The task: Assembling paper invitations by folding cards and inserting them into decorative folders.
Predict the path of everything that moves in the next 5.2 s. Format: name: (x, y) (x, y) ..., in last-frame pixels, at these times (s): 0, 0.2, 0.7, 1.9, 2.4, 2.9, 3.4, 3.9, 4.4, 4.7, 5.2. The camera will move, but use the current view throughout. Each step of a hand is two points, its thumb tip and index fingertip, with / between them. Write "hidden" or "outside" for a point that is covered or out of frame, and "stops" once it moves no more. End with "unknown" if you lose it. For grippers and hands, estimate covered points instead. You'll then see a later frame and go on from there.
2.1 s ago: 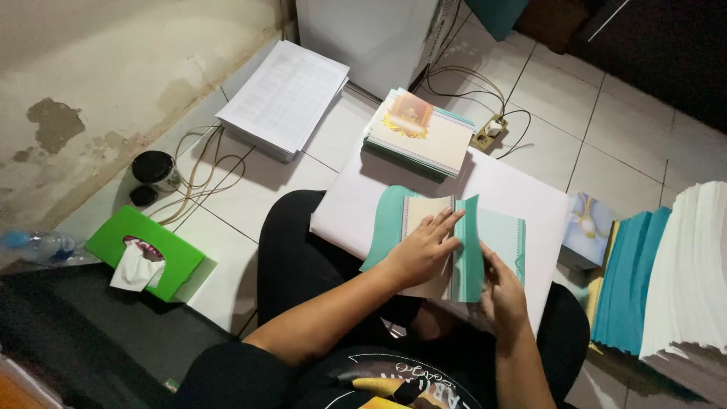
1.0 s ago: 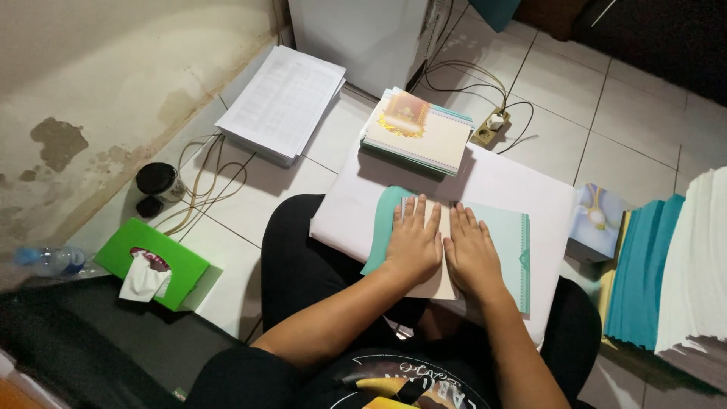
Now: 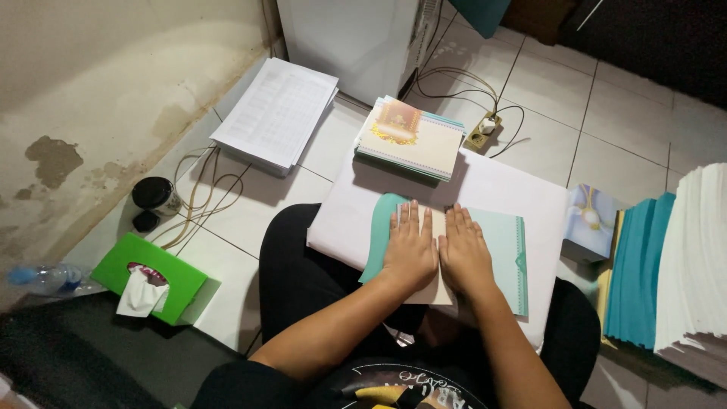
teal and cream invitation folder: (429, 254) (429, 254) (429, 254) (429, 255) (425, 254) (429, 243) (450, 222) (429, 141) (414, 139) stops
teal and cream invitation folder: (498, 253) (498, 253) (498, 253) (498, 253) (498, 253) (498, 253) (498, 253) (498, 253) (498, 253) (498, 253) (459, 259)
left hand: (433, 241)/(427, 211) (433, 240)/(427, 211) (433, 241)/(428, 212) (433, 242)/(428, 211) (446, 285)/(449, 246) (433, 285)/(441, 271) (393, 216)/(407, 208) (390, 140)/(369, 122) (437, 214)/(438, 185) (461, 281)/(468, 243) (464, 276)/(465, 238)
right hand: (441, 236)/(449, 213) (439, 230)/(449, 208) (440, 235)/(449, 212) (439, 247)/(448, 220) (450, 263)/(455, 236) (490, 255)/(470, 239) (477, 241)/(479, 230) (463, 160)/(478, 146) (479, 210)/(488, 195) (512, 271)/(533, 258) (503, 280)/(536, 250)

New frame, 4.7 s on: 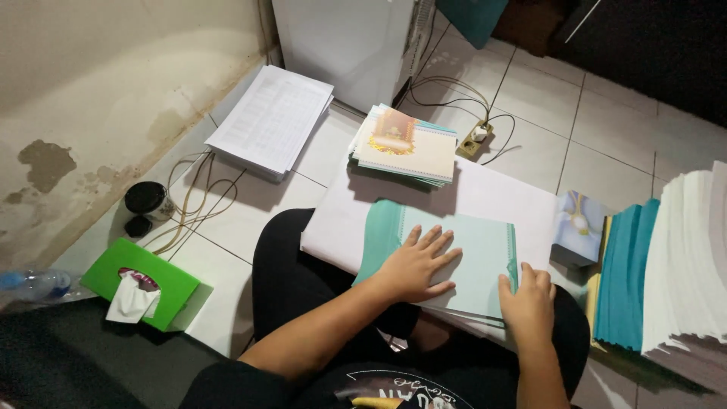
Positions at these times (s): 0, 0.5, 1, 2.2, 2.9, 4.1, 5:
teal and cream invitation folder: (445, 261) (445, 259) (435, 253) (420, 260) (421, 259) (453, 264) (411, 266)
left hand: (454, 287)/(460, 249) (456, 282)/(457, 244) (443, 271)/(449, 250) (436, 259)/(443, 233) (435, 259)/(438, 227) (431, 246)/(433, 252) (425, 244)/(421, 212)
right hand: (504, 277)/(524, 264) (495, 285)/(527, 256) (461, 275)/(450, 255) (455, 278)/(447, 245) (452, 304)/(455, 277) (482, 279)/(479, 271) (451, 294)/(433, 275)

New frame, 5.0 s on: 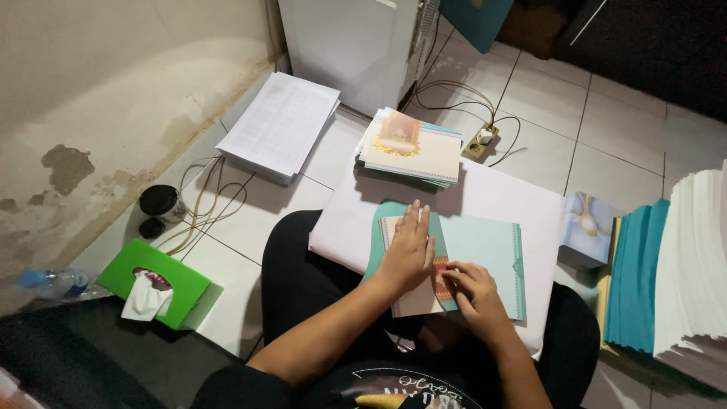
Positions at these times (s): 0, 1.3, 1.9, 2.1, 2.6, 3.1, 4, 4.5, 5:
left hand: (432, 242)/(428, 210) (427, 250)/(429, 219) (424, 247)/(422, 218) (423, 247)/(422, 219) (419, 248)/(422, 219) (426, 253)/(443, 236) (430, 243)/(429, 219) (425, 243)/(422, 217) (425, 243)/(422, 216)
right hand: (458, 291)/(440, 273) (448, 255)/(432, 223) (447, 249)/(429, 220) (448, 261)/(434, 229) (434, 293)/(446, 262) (469, 277)/(470, 248) (443, 285)/(446, 251) (429, 241)/(429, 215) (431, 255)/(430, 228)

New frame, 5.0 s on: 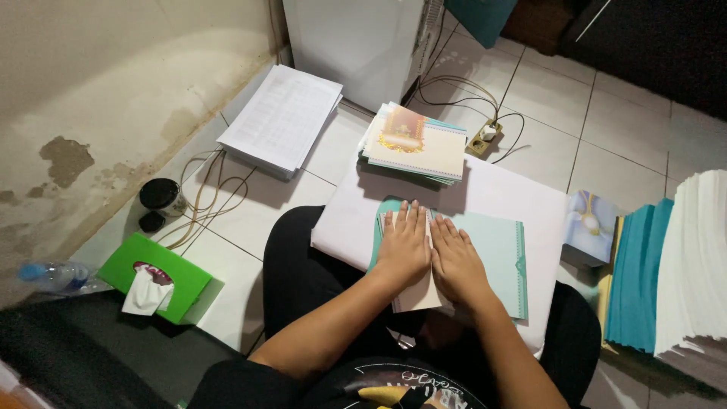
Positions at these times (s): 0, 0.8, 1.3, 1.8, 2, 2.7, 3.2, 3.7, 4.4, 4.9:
teal and cream invitation folder: (417, 260) (412, 260) (418, 259) (418, 260) (414, 260) (416, 257) (453, 232) (425, 140) (418, 140) (418, 140)
teal and cream invitation folder: (491, 257) (491, 257) (491, 257) (491, 257) (491, 257) (491, 257) (491, 257) (491, 257) (491, 257) (466, 259)
left hand: (426, 238)/(423, 211) (423, 240)/(422, 211) (424, 239)/(423, 211) (425, 238)/(424, 210) (424, 239)/(427, 212) (426, 315)/(449, 269) (397, 262)/(423, 219) (394, 136)/(384, 112) (461, 269)/(467, 245) (462, 268)/(466, 242)
right hand: (432, 250)/(431, 224) (434, 266)/(438, 238) (430, 244)/(430, 216) (430, 243)/(431, 216) (431, 255)/(431, 225) (461, 273)/(461, 245) (471, 249)/(484, 221) (450, 162)/(471, 147) (505, 282)/(533, 273) (499, 279)/(527, 266)

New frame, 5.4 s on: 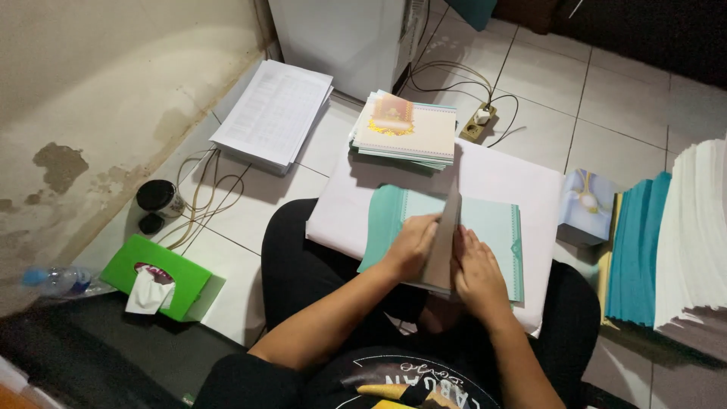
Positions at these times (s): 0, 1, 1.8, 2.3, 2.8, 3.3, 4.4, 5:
teal and cream invitation folder: (436, 241) (422, 240) (420, 241) (430, 245) (448, 213) (413, 243) stops
left hand: (438, 224)/(447, 214) (435, 231)/(436, 207) (434, 230)/(432, 203) (441, 278)/(464, 237) (421, 186)/(417, 185) (421, 231)/(433, 201) (423, 234)/(424, 204) (425, 234)/(422, 202)
right hand: (456, 260)/(460, 231) (458, 222)/(453, 196) (454, 236)/(451, 207) (492, 255)/(489, 236) (532, 250)/(489, 235) (448, 275)/(441, 248) (450, 278)/(438, 244) (445, 266)/(434, 233)

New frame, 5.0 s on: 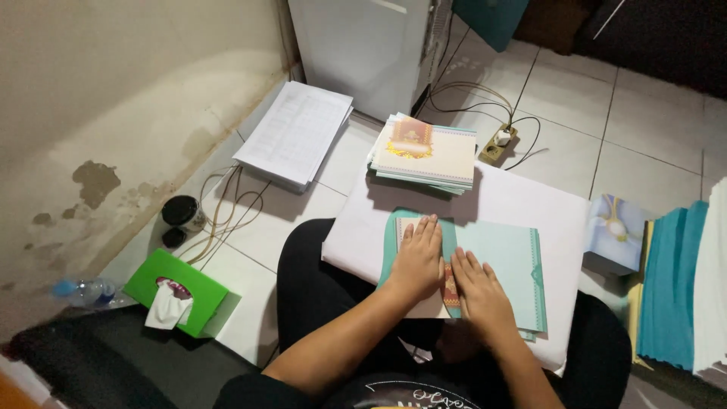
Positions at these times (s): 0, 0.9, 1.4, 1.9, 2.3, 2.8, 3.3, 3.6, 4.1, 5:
teal and cream invitation folder: (428, 268) (442, 263) (429, 263) (429, 264) (429, 265) (428, 267) (429, 257) (455, 231) (437, 152) (428, 148)
left hand: (442, 257)/(439, 224) (444, 261)/(462, 255) (446, 255)/(456, 246) (445, 256)/(448, 230) (442, 255)/(442, 227) (442, 256)/(441, 228) (435, 302)/(442, 289) (400, 233)/(418, 229) (402, 153)/(389, 134) (473, 283)/(479, 256)
right hand: (462, 291)/(452, 256) (476, 281)/(473, 261) (462, 284)/(453, 269) (459, 247)/(448, 221) (463, 263)/(448, 233) (464, 291)/(451, 258) (479, 280)/(468, 250) (476, 249)/(493, 218) (461, 168)/(485, 148) (520, 295)/(550, 280)

